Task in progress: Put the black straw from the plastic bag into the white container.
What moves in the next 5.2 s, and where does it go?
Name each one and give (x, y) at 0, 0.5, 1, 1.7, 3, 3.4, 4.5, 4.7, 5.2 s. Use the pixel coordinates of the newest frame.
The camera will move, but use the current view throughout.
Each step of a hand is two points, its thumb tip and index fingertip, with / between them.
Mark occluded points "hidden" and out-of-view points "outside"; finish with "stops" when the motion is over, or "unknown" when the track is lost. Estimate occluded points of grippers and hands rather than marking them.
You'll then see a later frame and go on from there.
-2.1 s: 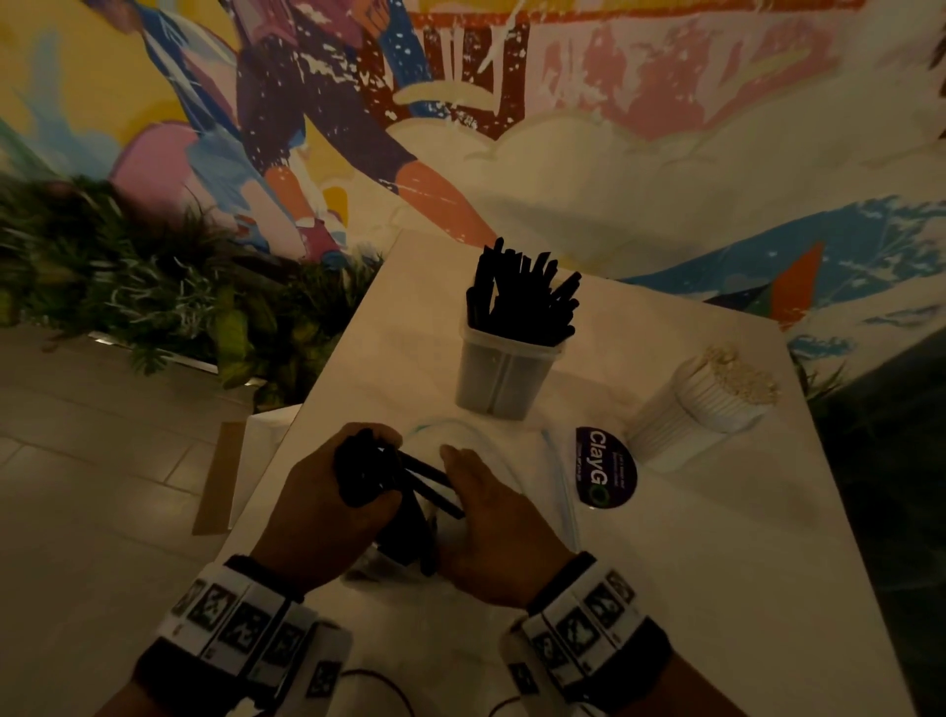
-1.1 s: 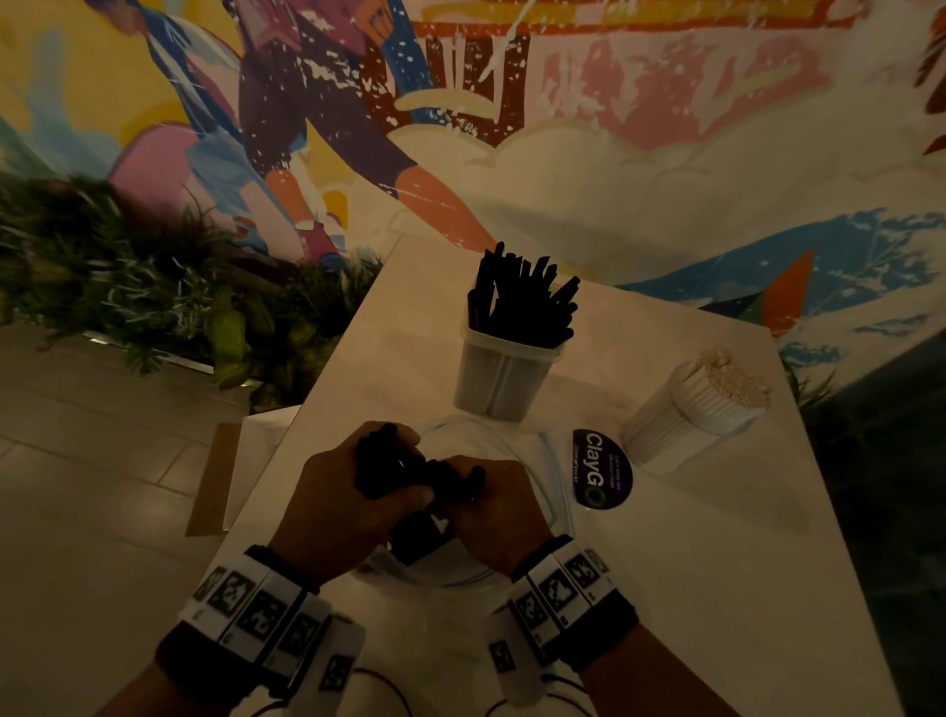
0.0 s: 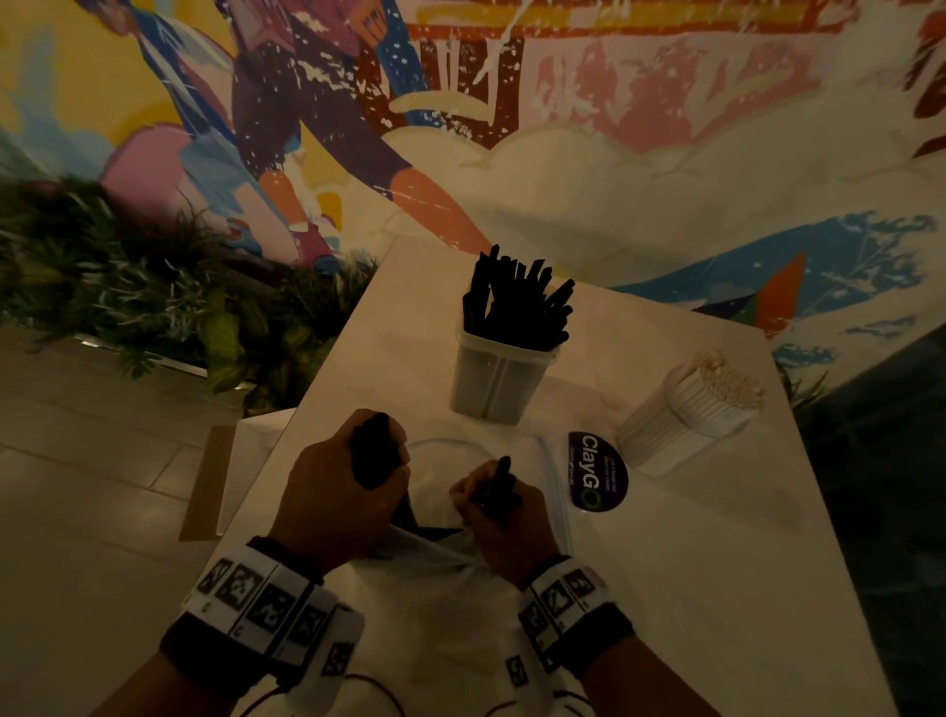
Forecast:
small bunch of black straws: (498, 491) (546, 433) (725, 237) (590, 266) hidden hidden hidden hidden hidden
small bunch of black straws: hidden hidden hidden hidden hidden hidden (445, 509) (455, 498) (491, 464)
left hand: (406, 468)/(405, 447) (400, 462)/(398, 444) (398, 465)/(396, 447) (394, 467)/(393, 447) (395, 463)/(390, 440) (400, 471)/(394, 445) (432, 523)/(409, 475) (433, 502)/(417, 470) (419, 497)/(399, 479)
right hand: (455, 490)/(460, 492) (494, 416)/(502, 418) (617, 206)/(675, 205) (546, 262)/(555, 261) (490, 312)/(492, 303) (354, 570)/(385, 464) (398, 506)/(398, 480) (415, 496)/(409, 470) (456, 461)/(470, 453)

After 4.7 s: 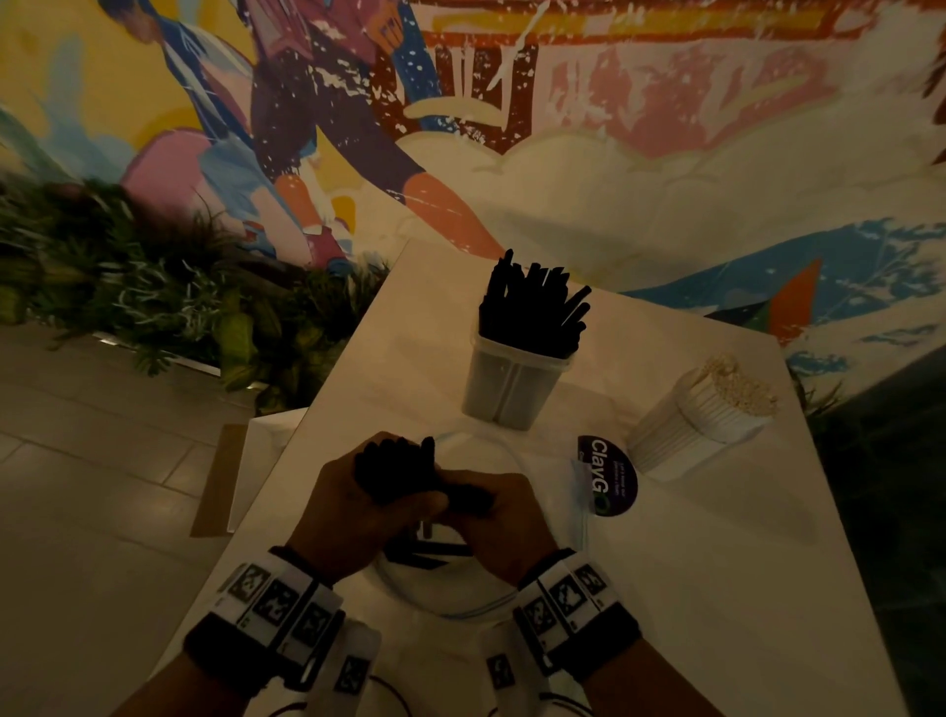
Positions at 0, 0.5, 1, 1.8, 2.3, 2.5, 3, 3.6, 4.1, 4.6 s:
main bundle of black straws: (393, 475) (380, 477) (379, 477) (372, 483) (367, 482) (367, 481) (368, 479) (369, 479) (372, 473) (386, 478)
small bunch of black straws: (466, 498) (502, 465) (495, 482) (699, 269) (619, 272) (629, 263) (557, 256) hidden hidden hidden
left hand: (445, 500)/(428, 470) (430, 497)/(410, 478) (423, 494)/(401, 478) (408, 498)/(389, 484) (405, 497)/(385, 482) (406, 496)/(387, 481) (403, 496)/(386, 478) (405, 495)/(387, 476) (407, 490)/(388, 471) (422, 482)/(399, 465)
right hand: (426, 495)/(420, 469) (467, 461)/(481, 454) (453, 480)/(463, 485) (628, 225)/(672, 242) (577, 243)/(600, 261) (603, 216)/(600, 255) (578, 191)/(658, 136) (511, 248)/(523, 247) (514, 252)/(543, 229) (388, 573)/(400, 494)

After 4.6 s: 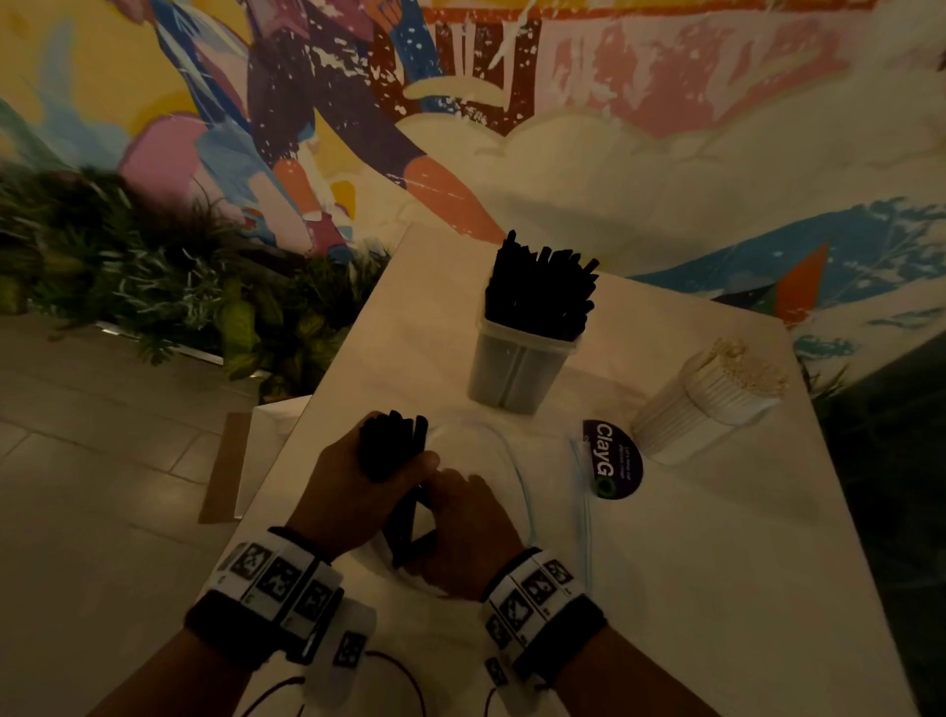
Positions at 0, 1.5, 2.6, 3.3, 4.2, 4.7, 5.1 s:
small bunch of black straws: hidden (470, 453) (527, 464) (580, 402) (624, 241) hidden hidden
left hand: (430, 464)/(406, 448) (419, 476)/(411, 419) (423, 479)/(417, 467) (426, 481)/(417, 470) (417, 473)/(412, 465) stops
right hand: (397, 554)/(407, 477) (448, 453)/(447, 443) (480, 436)/(504, 468) (575, 343)/(559, 397) (611, 200)/(585, 251) (596, 181)/(672, 137) (526, 246)/(551, 235)

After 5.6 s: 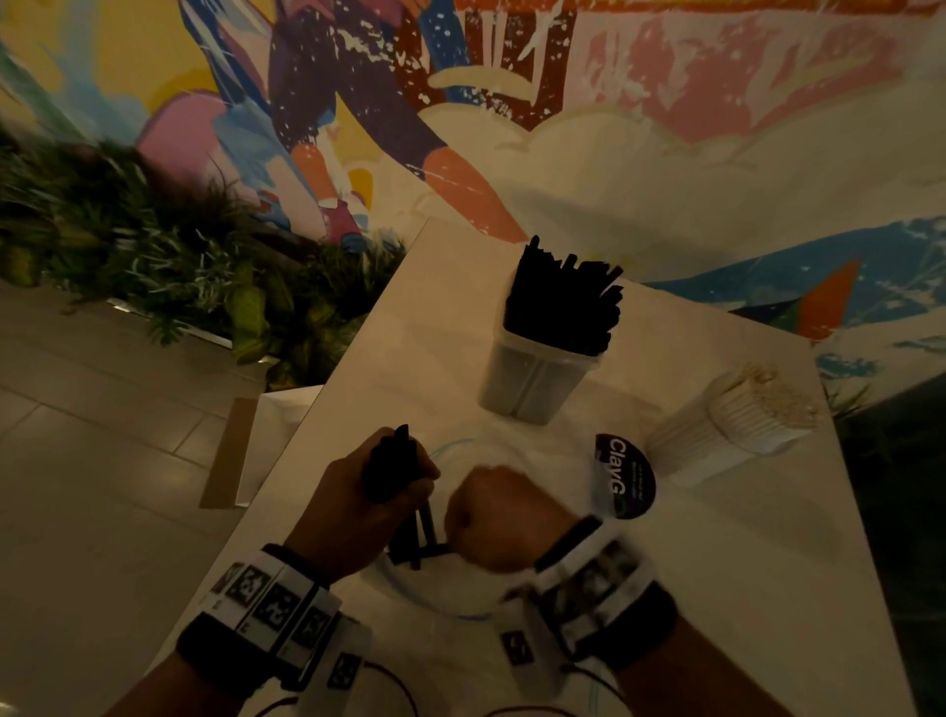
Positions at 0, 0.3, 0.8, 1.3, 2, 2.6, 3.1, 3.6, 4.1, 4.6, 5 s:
main bundle of black straws: (393, 473) (402, 486) (400, 484) (381, 488) (393, 490) (390, 492) (384, 490) (385, 485) (385, 490) (387, 475) (429, 475)
small bunch of black straws: hidden hidden (441, 519) (518, 475) (522, 511) (717, 353) (628, 270) (635, 246) hidden hidden hidden
left hand: (427, 484)/(430, 472) (432, 493)/(434, 476) (436, 502)/(439, 452) (423, 490)/(426, 481) (434, 493)/(432, 492) (429, 496)/(425, 491) (426, 491)/(423, 485) (423, 490)/(421, 483) (425, 492)/(422, 480) (427, 474)/(421, 462) (429, 521)/(422, 416)
right hand: (450, 531)/(452, 524) (414, 560)/(424, 508) (407, 520)/(405, 485) (483, 476)/(493, 473) (464, 503)/(486, 517) (646, 287)/(617, 380) (590, 240)/(571, 281) (593, 230)/(697, 203) (572, 235)/(604, 219) (474, 392)/(475, 367) (398, 494)/(407, 472)

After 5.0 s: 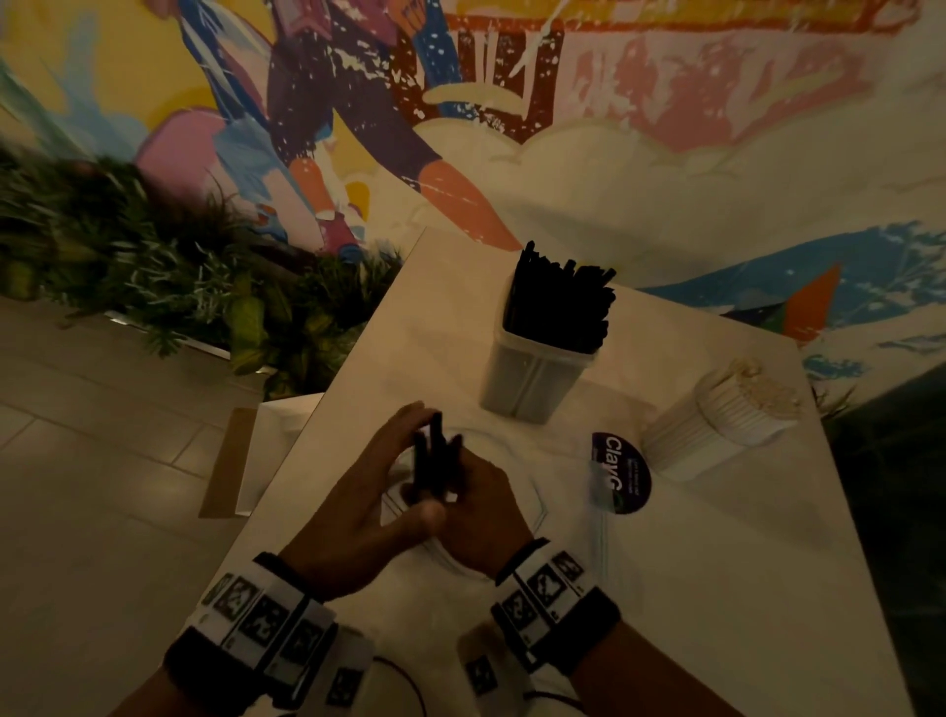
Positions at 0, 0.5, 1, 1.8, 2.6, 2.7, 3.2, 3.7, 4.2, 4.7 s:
clear plastic zip bag: (525, 510) (471, 551) (501, 443) (512, 490) (502, 476) (503, 491) (503, 532) (506, 544) (526, 555) (504, 561)
main bundle of black straws: (435, 466) (501, 484) (604, 455) (801, 405) (657, 487) (682, 493) (674, 544) (680, 543) (711, 545) (699, 531)
left hand: (438, 503)/(428, 409) (436, 521)/(428, 511) (425, 419)/(412, 451) (420, 433)/(413, 439) (416, 397)/(419, 401) (410, 398)/(386, 402) (397, 454)/(418, 508) (385, 466)/(350, 501) (461, 418)/(442, 461) (403, 434)/(406, 486)
right hand: (405, 486)/(412, 467) (464, 481)/(465, 489) (517, 426)/(534, 437) (654, 355)/(696, 344) (613, 430)/(591, 451) (630, 442)/(629, 466) (637, 488)/(657, 507) (638, 501)/(655, 511) (654, 511)/(679, 530) (645, 509)/(672, 535)

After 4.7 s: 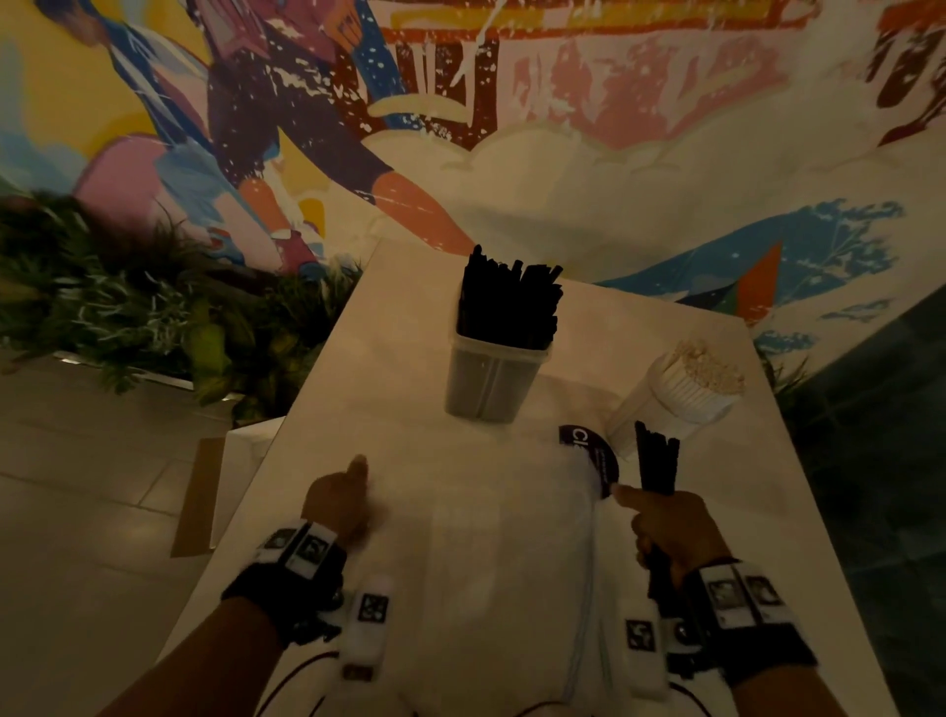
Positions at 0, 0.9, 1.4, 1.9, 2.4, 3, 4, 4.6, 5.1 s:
main bundle of black straws: (659, 510) (627, 619) (748, 276) (575, 215) (574, 211) (623, 190) (553, 248) hidden hidden
left hand: (367, 447)/(375, 499) (379, 500)/(355, 486) (480, 344)/(444, 295) (510, 333)/(473, 287) (511, 335)/(473, 288) (509, 335)/(468, 285) stops
right hand: (608, 495)/(635, 517) (582, 627)/(598, 626) (705, 237)/(702, 259) (521, 207)/(529, 205) (526, 215)/(530, 200) (573, 199)/(591, 168) (524, 221)/(616, 175) (509, 225)/(522, 190) (470, 273)/(497, 251)

